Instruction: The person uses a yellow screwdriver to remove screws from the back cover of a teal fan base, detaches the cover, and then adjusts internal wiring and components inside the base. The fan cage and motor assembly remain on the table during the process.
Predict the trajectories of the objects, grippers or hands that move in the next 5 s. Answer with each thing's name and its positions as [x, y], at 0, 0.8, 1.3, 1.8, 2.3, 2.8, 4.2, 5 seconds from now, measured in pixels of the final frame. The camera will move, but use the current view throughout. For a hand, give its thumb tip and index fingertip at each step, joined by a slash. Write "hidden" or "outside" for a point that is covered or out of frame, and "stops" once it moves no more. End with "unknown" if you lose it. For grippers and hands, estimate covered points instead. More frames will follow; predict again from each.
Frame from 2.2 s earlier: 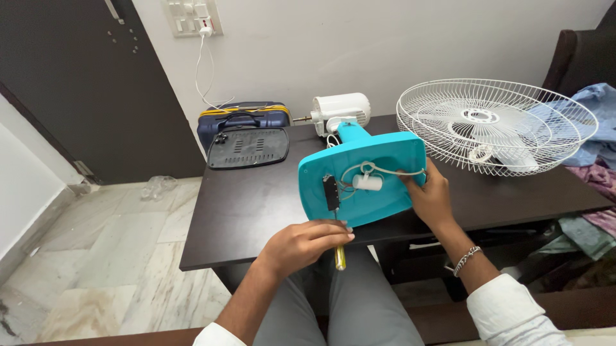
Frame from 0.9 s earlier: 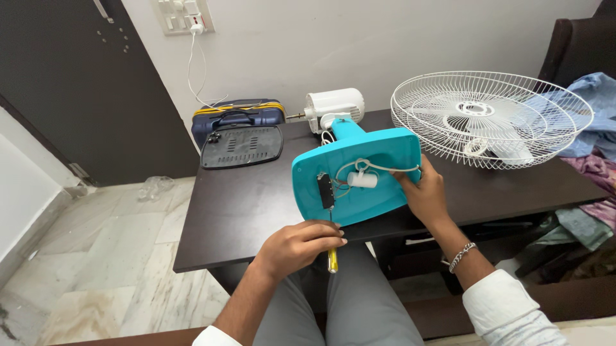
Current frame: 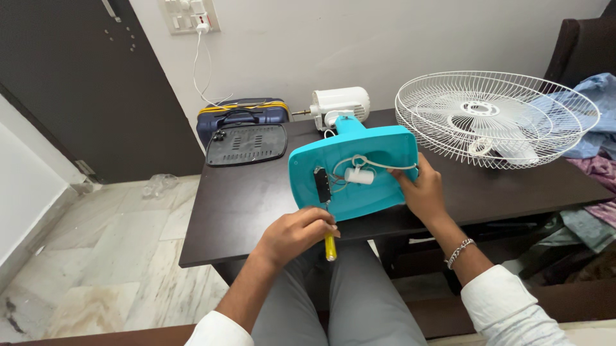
left hand: [331, 234]/[329, 230] [328, 228]/[333, 225] [325, 228]/[331, 224] [333, 223]/[328, 223] [336, 221]/[316, 226] [342, 226]/[317, 228] [328, 199]/[319, 181] [324, 196]/[318, 182]
right hand: [391, 167]/[395, 161] [390, 169]/[397, 161] [387, 172]/[398, 156] [387, 171]/[398, 159] [384, 174]/[399, 160] [394, 189]/[421, 166] [339, 223]/[330, 235] [334, 220]/[339, 236]

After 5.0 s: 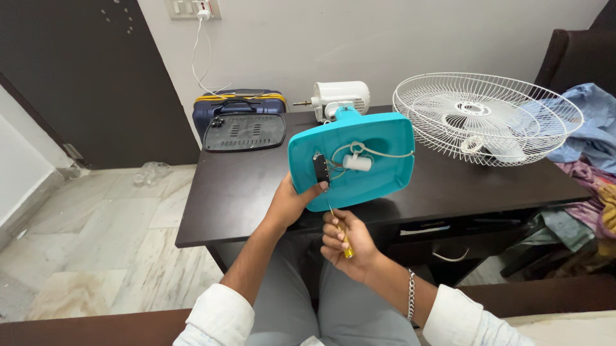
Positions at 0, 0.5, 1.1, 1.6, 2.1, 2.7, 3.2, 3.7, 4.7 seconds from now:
yellow screwdriver: [340, 229] [336, 226] [339, 226] [345, 222] [353, 229] [346, 221] [352, 231] [355, 223] [347, 230]
left hand: [325, 185]/[319, 172] [325, 186]/[318, 173] [325, 186]/[318, 171] [325, 194]/[319, 176] [327, 195]/[320, 174] [317, 197]/[316, 173] [319, 194]/[316, 172] [314, 195]/[306, 183] [323, 194]/[316, 189]
right hand: [334, 209]/[338, 224] [333, 205]/[333, 217] [335, 205]/[337, 215] [337, 206]/[338, 215] [338, 206]/[334, 215] [333, 201]/[321, 202] [332, 198]/[323, 213] [351, 198]/[342, 205] [338, 208]/[327, 212]

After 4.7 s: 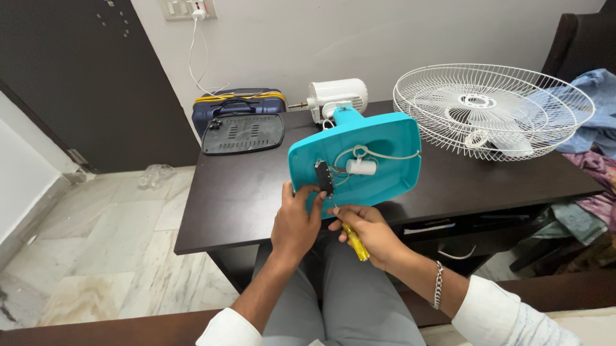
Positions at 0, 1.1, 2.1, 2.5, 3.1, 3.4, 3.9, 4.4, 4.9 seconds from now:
yellow screwdriver: [348, 231] [338, 222] [329, 221] [330, 219] [328, 223] stops
left hand: [323, 195]/[316, 190] [345, 253]/[356, 247] [328, 249]/[339, 243] [335, 243]/[337, 239] [332, 242]/[341, 241] [334, 241]/[336, 239] [335, 247]/[338, 235] [331, 247]/[349, 234] [326, 251]/[344, 244]
right hand: [339, 208]/[329, 213] [334, 204]/[329, 215] [335, 218]/[334, 211] [335, 218]/[334, 211] [334, 218]/[335, 211] [335, 218]/[335, 211] [336, 218]/[338, 212] [337, 217]/[338, 211] [337, 222]/[336, 215]

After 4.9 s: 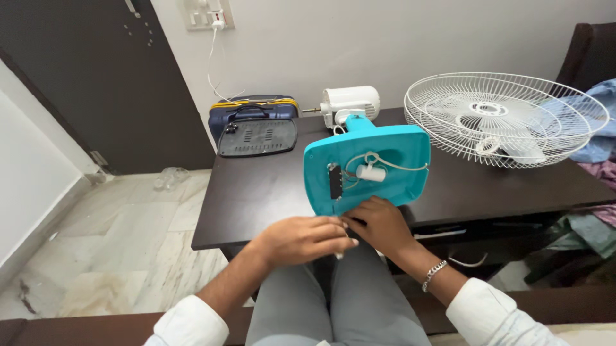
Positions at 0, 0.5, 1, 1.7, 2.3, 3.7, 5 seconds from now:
yellow screwdriver: [336, 223] [339, 220] [338, 220] [337, 219] [334, 220] [338, 234] [327, 239]
left hand: [335, 251]/[353, 244] [340, 251]/[362, 240] [340, 248]/[362, 238] [339, 248]/[362, 238] [331, 239]/[338, 237] [331, 234]/[344, 230] [342, 232]/[328, 229]

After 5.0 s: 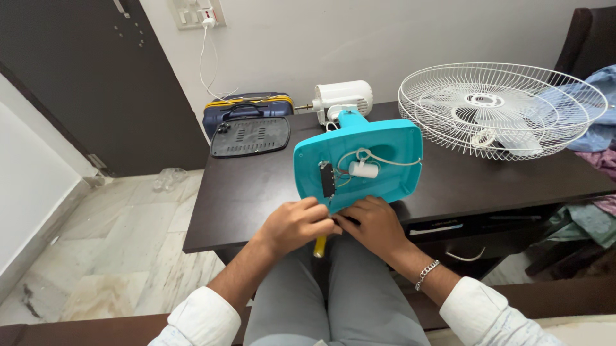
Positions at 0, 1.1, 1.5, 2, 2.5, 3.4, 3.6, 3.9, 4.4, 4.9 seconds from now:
yellow screwdriver: [321, 237] [331, 234] [339, 234] [335, 223] [331, 218] [329, 217] [331, 218] [327, 216] [328, 221] [326, 213]
left hand: [336, 231]/[322, 227] [336, 222]/[334, 214] [333, 228]/[342, 219] [313, 216]/[317, 200] [321, 196]/[304, 167] [322, 203]/[303, 164] [323, 205]/[302, 166] [321, 203]/[299, 164] stops
right hand: [340, 219]/[343, 212] [331, 255]/[335, 246] [337, 244]/[342, 238] [337, 245]/[338, 236] [328, 239]/[330, 230] [333, 241]/[329, 233] [327, 237]/[330, 230] [329, 233]/[314, 229] [323, 243]/[324, 238] [328, 235]/[322, 231]

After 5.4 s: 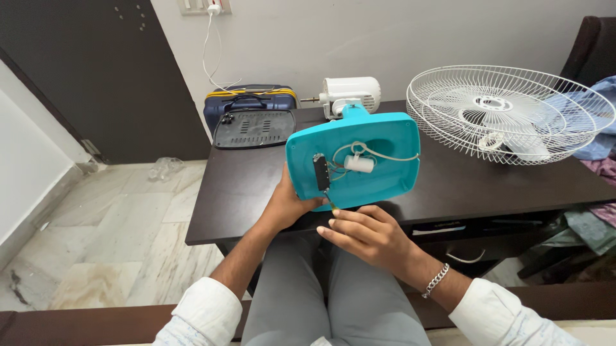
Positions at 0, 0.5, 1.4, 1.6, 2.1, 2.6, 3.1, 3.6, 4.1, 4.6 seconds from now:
right hand: [335, 233]/[321, 229] [335, 230]/[328, 223] [329, 239]/[337, 229] [326, 242]/[327, 223] [331, 231]/[326, 227] [334, 233]/[320, 225] [326, 243]/[317, 236] [331, 238]/[322, 231] [332, 238]/[323, 234] [334, 237]/[329, 234]

